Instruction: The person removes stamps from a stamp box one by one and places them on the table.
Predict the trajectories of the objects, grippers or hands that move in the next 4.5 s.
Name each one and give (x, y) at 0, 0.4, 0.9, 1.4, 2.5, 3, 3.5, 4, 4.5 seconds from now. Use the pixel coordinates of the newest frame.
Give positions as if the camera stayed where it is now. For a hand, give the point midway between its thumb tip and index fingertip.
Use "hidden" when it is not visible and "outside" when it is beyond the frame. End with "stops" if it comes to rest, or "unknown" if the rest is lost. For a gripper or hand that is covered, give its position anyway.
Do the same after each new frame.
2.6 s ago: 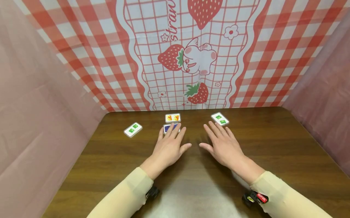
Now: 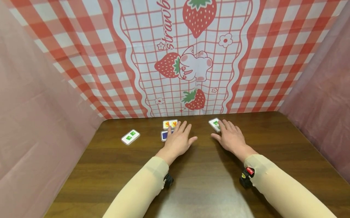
white stamp box base: (216, 125) (216, 125) (216, 125) (217, 124) (212, 129) (207, 135) (200, 142) (196, 148) (196, 152)
clear plastic box lid: (216, 124) (216, 124) (216, 124) (217, 124) (212, 128) (207, 134) (200, 141) (196, 148) (196, 152)
green postage stamp: (219, 127) (219, 127) (219, 127) (219, 127) (217, 130) (211, 135) (205, 142) (202, 147) (202, 152)
green postage stamp: (215, 123) (215, 123) (215, 123) (216, 123) (211, 128) (204, 134) (197, 141) (194, 147) (193, 151)
right hand: (218, 127) (219, 127) (221, 125) (222, 125) (219, 128) (214, 133) (207, 139) (204, 145) (203, 149)

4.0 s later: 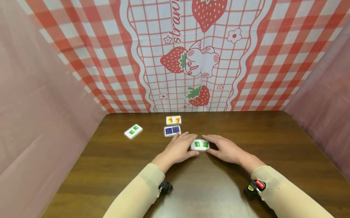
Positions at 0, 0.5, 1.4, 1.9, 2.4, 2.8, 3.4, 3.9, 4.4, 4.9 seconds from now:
clear plastic box lid: (200, 145) (200, 149) (199, 150) (200, 150) (200, 150) (200, 149) (196, 146) (189, 140) (177, 142) (176, 146)
left hand: (201, 144) (199, 148) (199, 149) (199, 149) (200, 148) (200, 148) (196, 144) (189, 139) (178, 141) (176, 143)

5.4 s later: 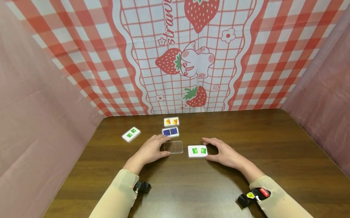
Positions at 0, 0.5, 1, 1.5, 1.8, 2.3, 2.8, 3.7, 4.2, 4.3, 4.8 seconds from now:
green postage stamp: (203, 151) (203, 151) (203, 151) (203, 150) (203, 151) (203, 150) (203, 150) (203, 149) (205, 144) (207, 144) (219, 137)
left hand: (174, 144) (188, 145) (196, 148) (195, 149) stops

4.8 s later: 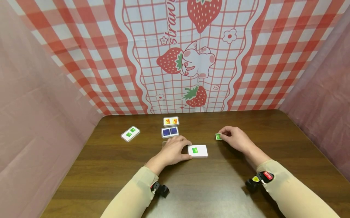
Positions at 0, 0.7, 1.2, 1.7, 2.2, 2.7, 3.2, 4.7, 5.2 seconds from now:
right hand: (222, 135) (227, 133) (226, 132) (225, 131) (213, 135) (202, 144) (199, 149) stops

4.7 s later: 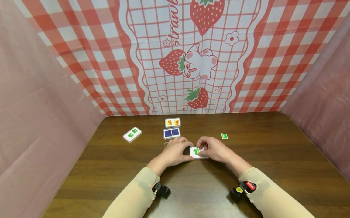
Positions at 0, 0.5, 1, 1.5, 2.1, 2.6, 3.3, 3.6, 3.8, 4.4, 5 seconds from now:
green postage stamp: (197, 151) (197, 151) (200, 147) (211, 142) (225, 135) (231, 135) stops
right hand: (201, 150) (202, 149) (205, 145) (215, 140) (229, 133) (234, 132) (236, 132) (235, 133) (235, 133) (235, 132) (229, 133)

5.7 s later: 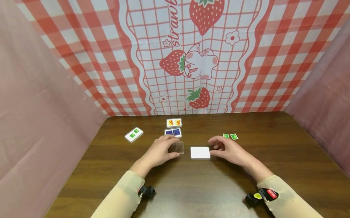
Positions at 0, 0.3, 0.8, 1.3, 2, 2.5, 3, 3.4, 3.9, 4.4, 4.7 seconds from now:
clear plastic box lid: (175, 148) (175, 148) (175, 148) (175, 148) (186, 148) (198, 151) stops
left hand: (183, 147) (178, 148) (176, 148) (176, 147) (186, 147) (197, 150) (199, 150) stops

